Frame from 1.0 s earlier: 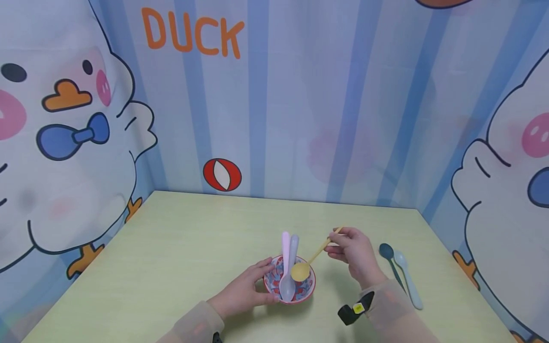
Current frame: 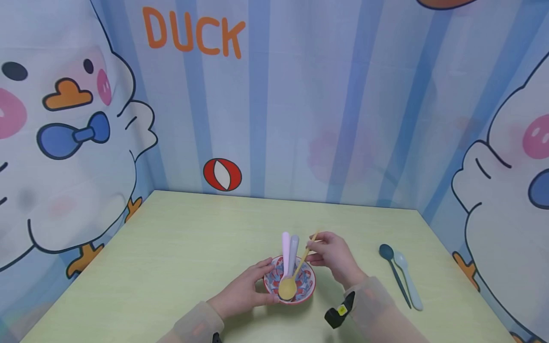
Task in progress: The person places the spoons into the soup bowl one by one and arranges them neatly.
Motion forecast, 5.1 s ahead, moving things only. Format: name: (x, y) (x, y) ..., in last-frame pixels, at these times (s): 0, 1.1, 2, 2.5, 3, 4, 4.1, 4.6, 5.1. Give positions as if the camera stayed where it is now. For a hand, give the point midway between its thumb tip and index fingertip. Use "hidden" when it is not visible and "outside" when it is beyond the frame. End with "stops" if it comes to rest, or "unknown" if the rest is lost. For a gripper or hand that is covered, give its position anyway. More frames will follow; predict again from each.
right hand: (305, 236) (301, 237) (310, 239) (330, 242) (362, 247) (388, 260) (389, 262) (392, 271) (390, 276)

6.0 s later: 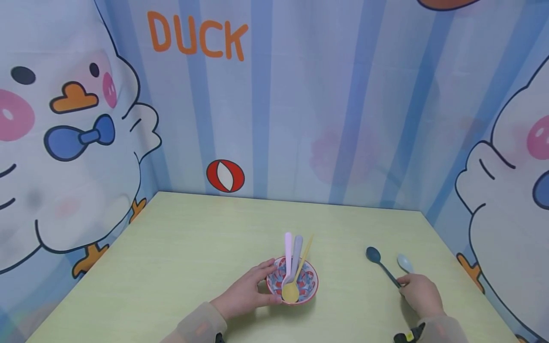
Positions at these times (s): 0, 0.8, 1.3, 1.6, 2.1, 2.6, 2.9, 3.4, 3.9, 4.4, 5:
dark teal spoon: (389, 273) (383, 275) (382, 274) (378, 272) (381, 264) (381, 259) (382, 257) (379, 256) (378, 255) (378, 256) (371, 241)
right hand: (389, 280) (390, 284) (385, 282) (385, 277) (390, 265) (393, 255) (393, 249) (394, 244) (390, 248) (393, 244) (387, 229)

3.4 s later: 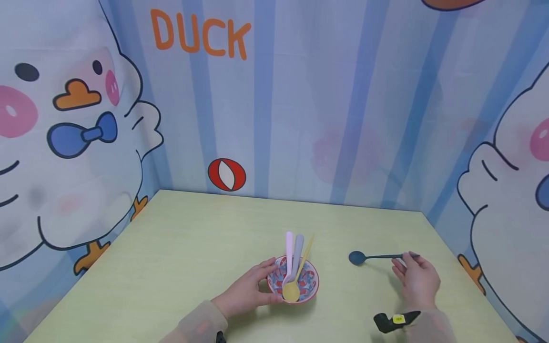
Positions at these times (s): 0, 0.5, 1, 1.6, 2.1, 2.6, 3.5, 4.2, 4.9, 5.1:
dark teal spoon: (383, 256) (382, 256) (383, 256) (376, 241) (363, 237) (343, 241) (319, 257) (309, 266) stops
right hand: (395, 245) (391, 248) (394, 244) (388, 229) (376, 222) (357, 222) (330, 231) (318, 236) stops

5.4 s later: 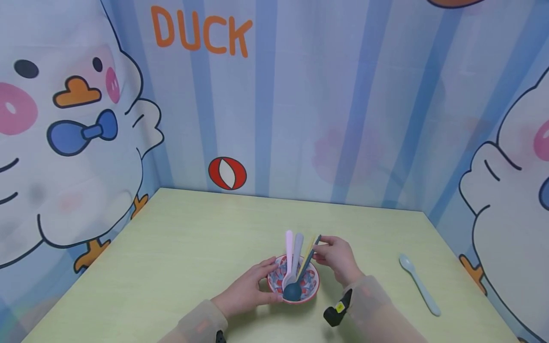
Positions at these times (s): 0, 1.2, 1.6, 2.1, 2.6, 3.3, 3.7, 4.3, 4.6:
right hand: (312, 237) (316, 237) (326, 238) (348, 244) (369, 250) (395, 257) (406, 261) (412, 270) (411, 277)

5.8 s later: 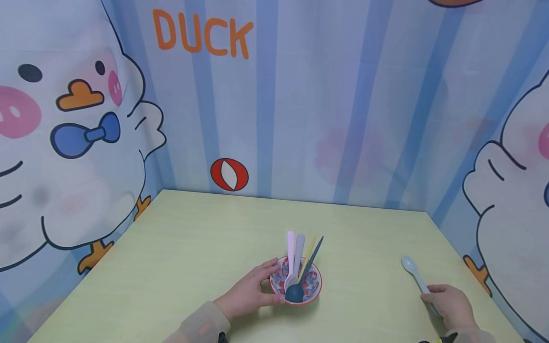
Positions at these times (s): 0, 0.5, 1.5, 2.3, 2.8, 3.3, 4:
light blue spoon: (423, 286) (419, 284) (417, 284) (417, 274) (419, 271) (418, 268) (415, 268)
right hand: (413, 285) (409, 284) (407, 283) (412, 269) (420, 264) (421, 258) (420, 256)

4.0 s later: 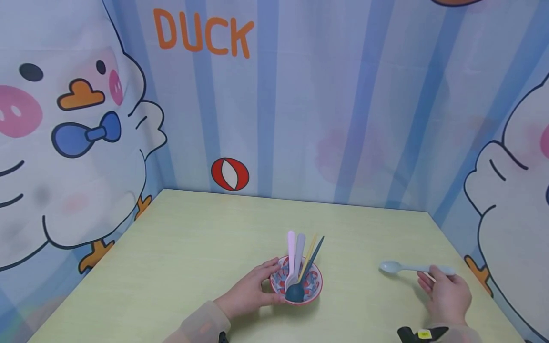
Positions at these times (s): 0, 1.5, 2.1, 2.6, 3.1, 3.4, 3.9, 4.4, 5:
light blue spoon: (417, 269) (398, 256) (387, 252) (377, 249) (366, 246) (358, 246) (341, 248) (328, 256) (318, 263)
right hand: (421, 256) (402, 244) (391, 239) (382, 236) (372, 233) (364, 232) (349, 234) (336, 237) (325, 243)

